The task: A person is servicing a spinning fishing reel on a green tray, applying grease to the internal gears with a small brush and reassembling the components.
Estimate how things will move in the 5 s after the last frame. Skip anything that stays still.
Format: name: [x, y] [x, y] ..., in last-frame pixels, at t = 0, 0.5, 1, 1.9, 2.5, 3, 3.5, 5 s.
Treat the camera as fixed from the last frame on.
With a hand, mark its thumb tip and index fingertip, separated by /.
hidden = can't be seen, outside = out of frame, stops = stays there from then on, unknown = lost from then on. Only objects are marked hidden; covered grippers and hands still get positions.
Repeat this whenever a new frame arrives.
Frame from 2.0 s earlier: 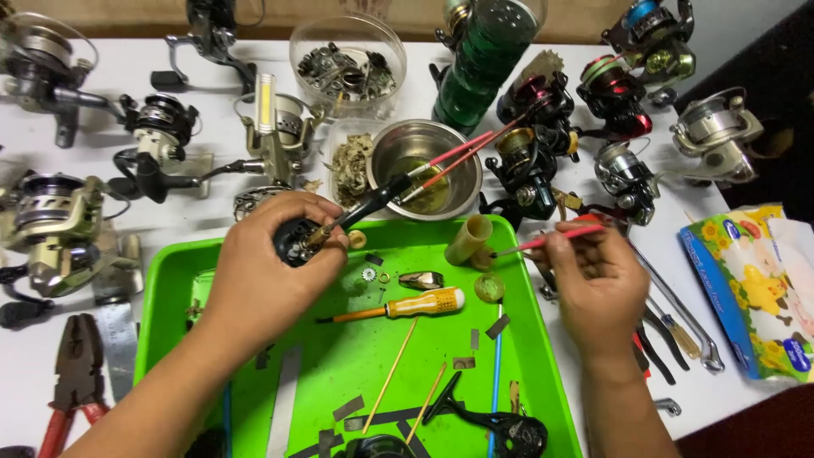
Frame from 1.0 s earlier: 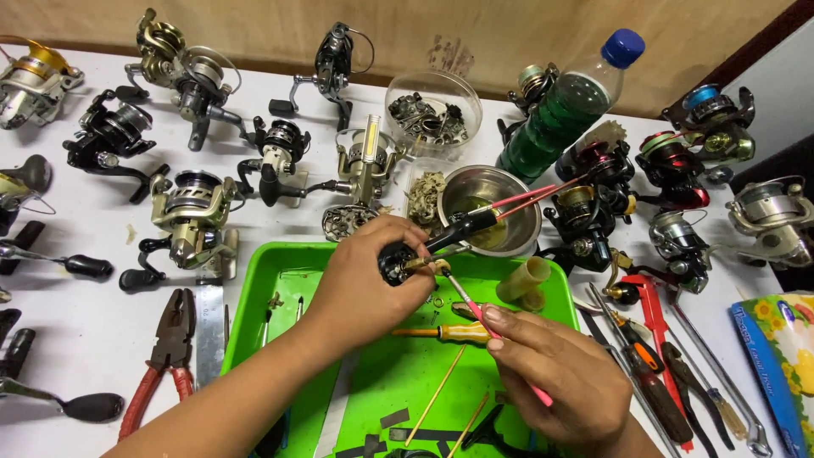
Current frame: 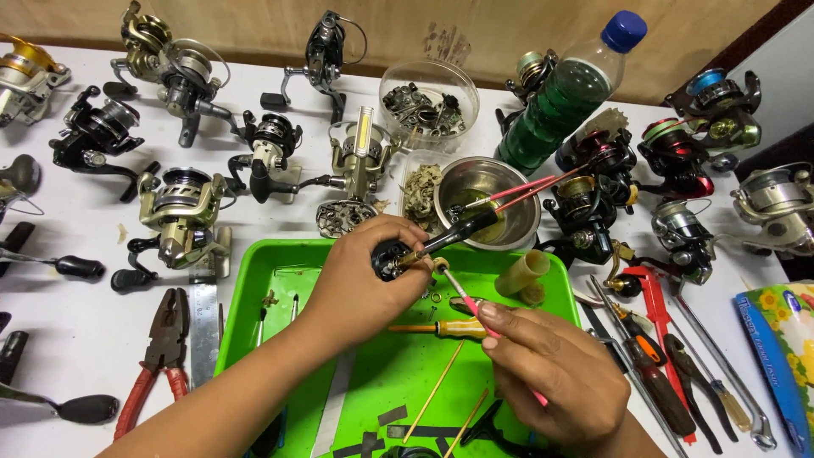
black spinning reel body with shaft: [394, 258] [408, 270] [410, 277] [396, 259] [402, 266] [392, 261] [403, 275] [408, 294]
pink-handled grease brush: [491, 331] [500, 339] [500, 327] [492, 339] [507, 330] [562, 279] [541, 280] [541, 312]
small brass-colored bushing: [440, 265] [446, 270] [445, 269] [446, 268] [448, 272] [444, 280] [436, 283] [440, 303]
left hand: [423, 268]/[422, 261] [429, 284]/[431, 267] [430, 285]/[432, 270] [428, 268]/[425, 258] [432, 276]/[431, 267] [432, 273]/[428, 276] [426, 280]/[419, 286] [431, 297]/[427, 297]
right hand: [495, 358]/[490, 342] [496, 357]/[496, 340] [496, 340]/[503, 330] [498, 366]/[488, 350] [504, 346]/[510, 336] [587, 292]/[594, 266] [570, 293]/[581, 277] [566, 326]/[579, 314]

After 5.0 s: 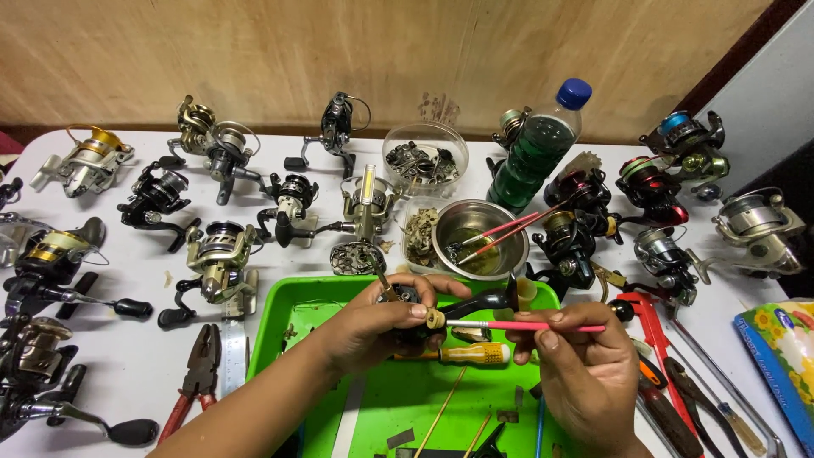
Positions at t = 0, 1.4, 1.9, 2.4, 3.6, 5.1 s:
black spinning reel body with shaft: [407, 313] [406, 292] [409, 291] [410, 290] [409, 289] [376, 265]
pink-handled grease brush: [524, 326] [483, 334] [478, 340] [472, 340] [484, 337] [578, 366]
small brass-colored bushing: [435, 319] [444, 276] [448, 279] [449, 284] [450, 287] [420, 267]
left hand: [426, 314]/[424, 315] [429, 287]/[429, 283] [434, 287]/[432, 285] [435, 291]/[433, 288] [433, 295]/[434, 288] [408, 263]/[400, 273]
right hand: [546, 337]/[556, 326] [491, 369]/[491, 360] [477, 372]/[479, 370] [471, 368]/[474, 371] [496, 371]/[496, 361] [577, 394]/[576, 383]

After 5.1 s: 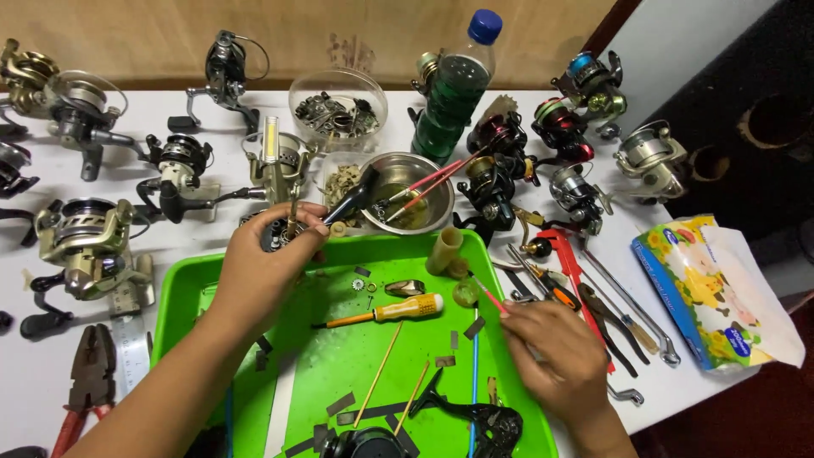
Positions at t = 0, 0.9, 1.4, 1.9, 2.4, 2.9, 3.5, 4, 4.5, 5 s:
black spinning reel body with shaft: [286, 233] [296, 235] [304, 242] [315, 240] [343, 263] [345, 270] [343, 275] stops
pink-handled grease brush: [500, 307] [479, 341] [461, 356] stops
small brass-colored bushing: [337, 229] [346, 238] [351, 247] [372, 225] [395, 201] [391, 211] [368, 250] [363, 259] stops
left hand: [323, 226]/[316, 238] [334, 232]/[328, 244] [344, 240]/[349, 231] [353, 257]/[350, 246] [372, 280]/[372, 254] [372, 287]/[374, 259] [373, 294]/[376, 263] [371, 299]/[374, 269] stops
right hand: [503, 332]/[501, 323] [470, 375]/[475, 339] [353, 259]/[352, 237] [390, 224]/[381, 209] [404, 210]/[389, 187] [398, 219]/[385, 193] [374, 257]/[361, 237] [370, 271]/[353, 251] [363, 275]/[356, 254] [359, 275]/[357, 252]

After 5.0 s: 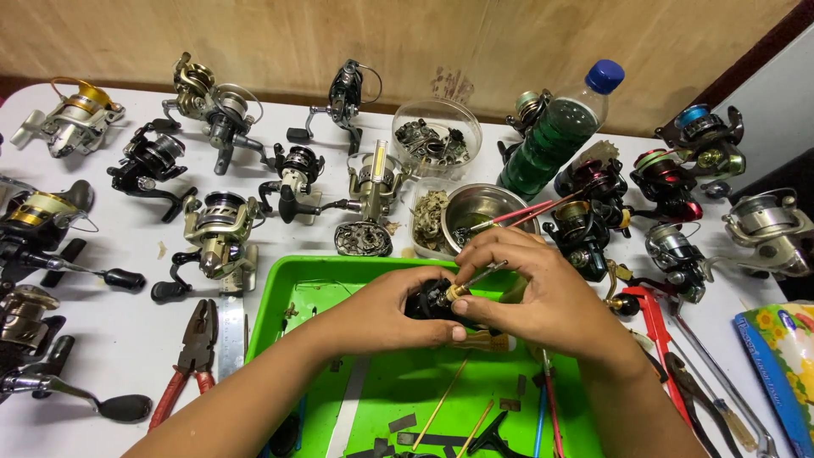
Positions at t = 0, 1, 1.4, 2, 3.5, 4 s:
black spinning reel body with shaft: [432, 302] [425, 275] [427, 263] [431, 262] [441, 283] [442, 285]
small brass-colored bushing: [455, 293] [434, 264] [437, 257] [442, 261] [455, 287] [456, 289]
left hand: [459, 331]/[467, 297] [455, 303]/[450, 256] [443, 291]/[445, 245] [452, 299]/[449, 245] [458, 327]/[458, 266] [456, 328]/[460, 267]
right hand: [454, 304]/[453, 281] [478, 281]/[490, 272] [451, 292]/[452, 279] [454, 283]/[458, 279] [455, 300]/[451, 278] [457, 301]/[452, 281]

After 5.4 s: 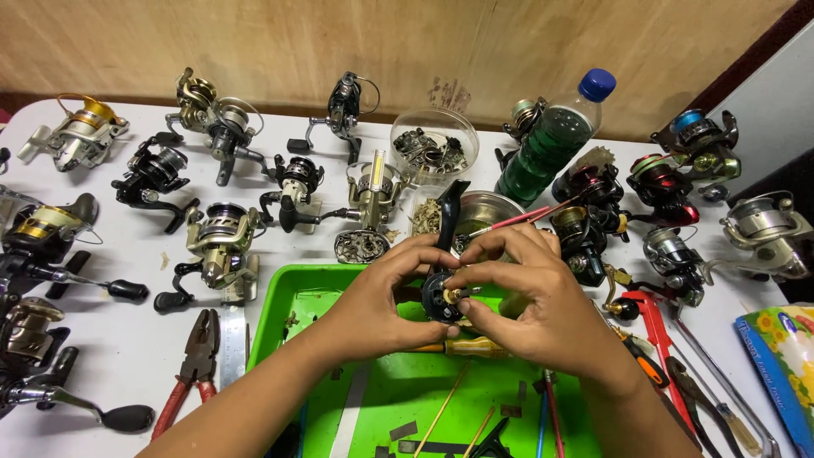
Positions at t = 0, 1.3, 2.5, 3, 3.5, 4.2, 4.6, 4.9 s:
black spinning reel body with shaft: [441, 293] [442, 288] [352, 209] [361, 213] [364, 216] [367, 216] [358, 211] [359, 213]
small brass-colored bushing: [452, 295] [451, 288] [351, 203] [362, 206] [364, 208] [366, 209] [357, 202] [357, 204]
left hand: [453, 334]/[458, 266] [452, 325]/[449, 273] [384, 229]/[323, 181] [390, 232]/[333, 183] [392, 236]/[335, 185] [395, 235]/[340, 187] [387, 229]/[329, 182] [386, 230]/[330, 183]
right hand: [459, 305]/[448, 288] [461, 301]/[453, 275] [446, 225]/[451, 225] [435, 219]/[435, 218] [432, 223]/[436, 218] [435, 213]/[433, 212] [446, 207]/[477, 222] [474, 346]/[458, 309]

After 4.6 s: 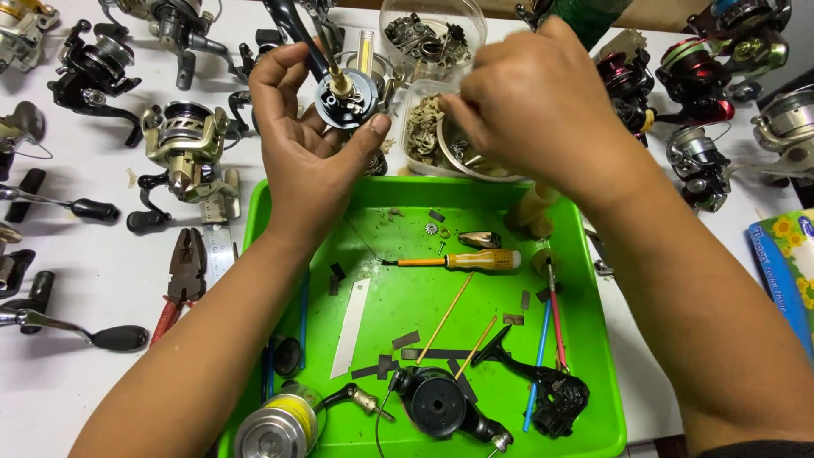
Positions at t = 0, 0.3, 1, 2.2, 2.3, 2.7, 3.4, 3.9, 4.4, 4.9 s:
black spinning reel body with shaft: [343, 97] [345, 100] [348, 98] [341, 100] [339, 100] [364, 102] [336, 240] [327, 234] [323, 232] [324, 238]
small brass-colored bushing: [341, 85] [342, 88] [343, 86] [334, 93] [333, 93] [362, 96] [357, 230] [341, 220] [336, 222] [341, 228]
left hand: [380, 120]/[303, 57] [379, 122]/[305, 59] [381, 122]/[314, 56] [372, 128]/[311, 63] [371, 128]/[310, 62] [396, 130]/[337, 60] [353, 271]/[334, 219] [348, 249]/[304, 227] [350, 253]/[293, 226] [352, 258]/[292, 227]
right hand: [449, 98]/[486, 117] [480, 255]/[463, 216] [491, 291]/[484, 277] [456, 154]/[460, 146] [457, 148]/[457, 142] [476, 122]/[482, 118] [489, 118]/[498, 116] [487, 124]/[497, 124] [479, 122]/[485, 121] [478, 120]/[485, 121]

